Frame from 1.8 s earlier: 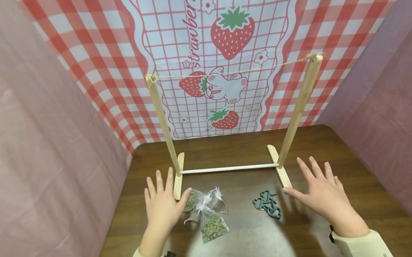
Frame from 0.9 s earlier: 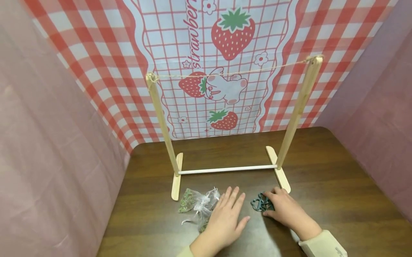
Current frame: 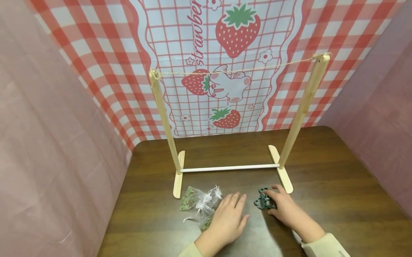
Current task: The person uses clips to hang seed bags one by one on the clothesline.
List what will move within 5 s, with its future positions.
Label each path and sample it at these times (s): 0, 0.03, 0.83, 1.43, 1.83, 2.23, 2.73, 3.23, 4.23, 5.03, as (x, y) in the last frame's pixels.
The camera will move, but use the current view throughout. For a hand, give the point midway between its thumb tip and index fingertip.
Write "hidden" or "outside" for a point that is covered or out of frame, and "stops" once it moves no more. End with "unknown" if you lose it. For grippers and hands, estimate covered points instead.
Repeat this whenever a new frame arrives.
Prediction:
green plastic clip: (270, 204) (270, 204) (254, 201) (247, 196) (245, 192) (248, 197) (248, 195) (243, 194) (251, 186) (258, 172)
sheer white seed bag: (194, 198) (194, 198) (194, 198) (194, 198) (194, 198) (194, 198) (194, 198) (194, 198) (197, 195) (221, 181)
left hand: (250, 204) (250, 204) (257, 203) (245, 191) (241, 189) (246, 193) (245, 190) (243, 193) (221, 196) (223, 168)
right hand: (269, 200) (269, 200) (251, 191) (245, 190) (247, 191) (246, 195) (246, 194) (249, 193) (259, 188) (268, 173)

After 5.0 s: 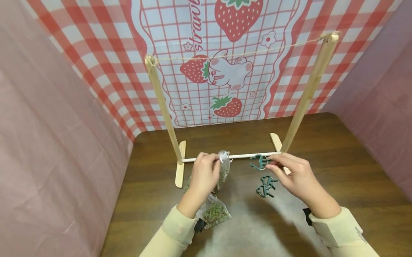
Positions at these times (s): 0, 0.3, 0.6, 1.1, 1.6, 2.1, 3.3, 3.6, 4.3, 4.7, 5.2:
green plastic clip: (260, 162) (271, 133) (282, 96) (283, 50) (276, 41) (273, 47) (268, 60) (266, 65) stops
sheer white seed bag: (222, 171) (231, 144) (239, 123) (253, 93) (259, 79) (260, 77) (257, 89) (264, 96) stops
left hand: (224, 158) (232, 136) (241, 108) (255, 76) (262, 61) (268, 57) (263, 69) (262, 78) (244, 123) (246, 158) (243, 174)
right hand: (270, 163) (284, 135) (297, 98) (300, 46) (292, 31) (286, 36) (280, 45) (288, 60) (289, 122) (279, 162) (277, 178)

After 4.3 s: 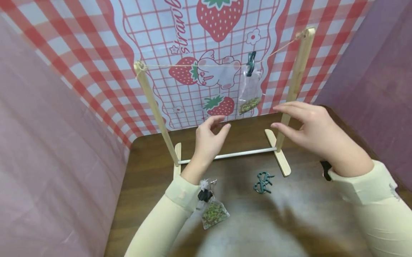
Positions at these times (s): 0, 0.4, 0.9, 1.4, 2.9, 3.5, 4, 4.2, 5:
green plastic clip: (265, 178) (265, 178) (265, 178) (263, 176) (247, 176) (245, 175) (243, 177) (244, 176) (253, 175)
left hand: (232, 121) (238, 156) (237, 172) (252, 174) (252, 175) (248, 176) (246, 177) (240, 175) (200, 177)
right hand: (275, 118) (271, 158) (271, 174) (271, 176) (255, 178) (255, 176) (254, 177) (255, 176) (263, 175)

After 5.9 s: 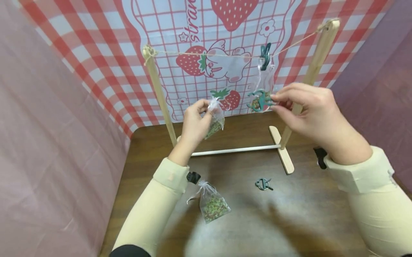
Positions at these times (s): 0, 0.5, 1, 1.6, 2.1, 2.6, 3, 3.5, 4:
green plastic clip: (261, 101) (251, 49) (248, 48) (242, 53) (240, 49) (237, 57) (236, 62) stops
sheer white seed bag: (215, 120) (224, 88) (227, 82) (229, 82) (231, 79) (232, 87) (233, 92) stops
left hand: (219, 108) (231, 75) (235, 69) (238, 70) (239, 64) (237, 74) (237, 79) (226, 89) (216, 120)
right hand: (276, 104) (269, 49) (264, 41) (256, 47) (252, 41) (245, 50) (246, 57) (263, 67) (270, 113)

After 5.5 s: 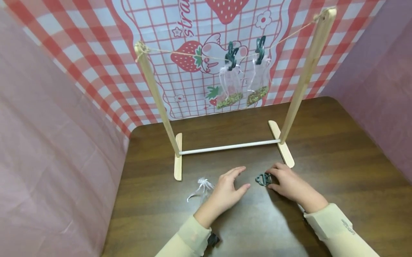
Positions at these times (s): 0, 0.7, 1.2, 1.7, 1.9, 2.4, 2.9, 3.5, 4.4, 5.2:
green plastic clip: (264, 179) (251, 180) (247, 176) (246, 175) (247, 175) (246, 175) (249, 174) (249, 173) (249, 116) (207, 45)
sheer white seed bag: (208, 191) (208, 191) (208, 191) (208, 191) (208, 191) (208, 191) (208, 191) (210, 197) (204, 161) (196, 99)
left hand: (251, 175) (253, 176) (252, 175) (252, 174) (252, 175) (243, 171) (213, 168) (210, 187) (207, 150) (200, 81)
right hand: (270, 179) (260, 180) (255, 176) (255, 175) (255, 177) (255, 176) (259, 175) (258, 174) (263, 117) (224, 37)

